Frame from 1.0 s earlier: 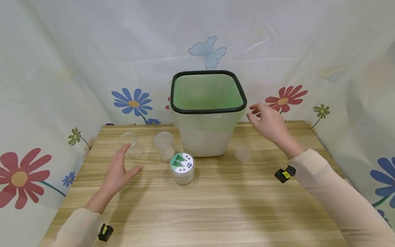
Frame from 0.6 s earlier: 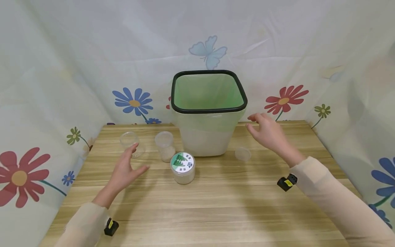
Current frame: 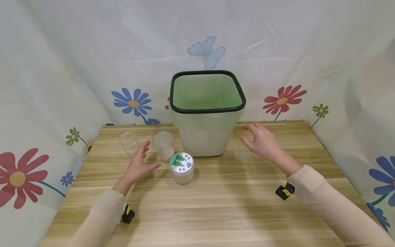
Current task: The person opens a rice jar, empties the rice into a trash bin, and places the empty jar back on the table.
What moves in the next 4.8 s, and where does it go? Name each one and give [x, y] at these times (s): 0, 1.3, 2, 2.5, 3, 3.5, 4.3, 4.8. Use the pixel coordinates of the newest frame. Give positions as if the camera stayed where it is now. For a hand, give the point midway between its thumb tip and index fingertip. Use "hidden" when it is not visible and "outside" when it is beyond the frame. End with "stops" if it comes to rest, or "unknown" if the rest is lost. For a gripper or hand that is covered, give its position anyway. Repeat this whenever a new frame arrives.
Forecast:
clear plastic jar with rice: [165, 149] [165, 148] [161, 147] [157, 146] [160, 151] [169, 151] [187, 152] [196, 148]
translucent screw lid of the rice jar: [163, 139] [163, 139] [161, 138] [160, 138] [165, 143] [178, 143] [199, 145] [208, 141]
left hand: [160, 151] [172, 150] [167, 150] [163, 149] [164, 154] [172, 154] [188, 153] [194, 150]
right hand: [243, 133] [226, 151] [218, 156] [213, 158] [209, 156] [204, 148] [200, 143] [205, 139]

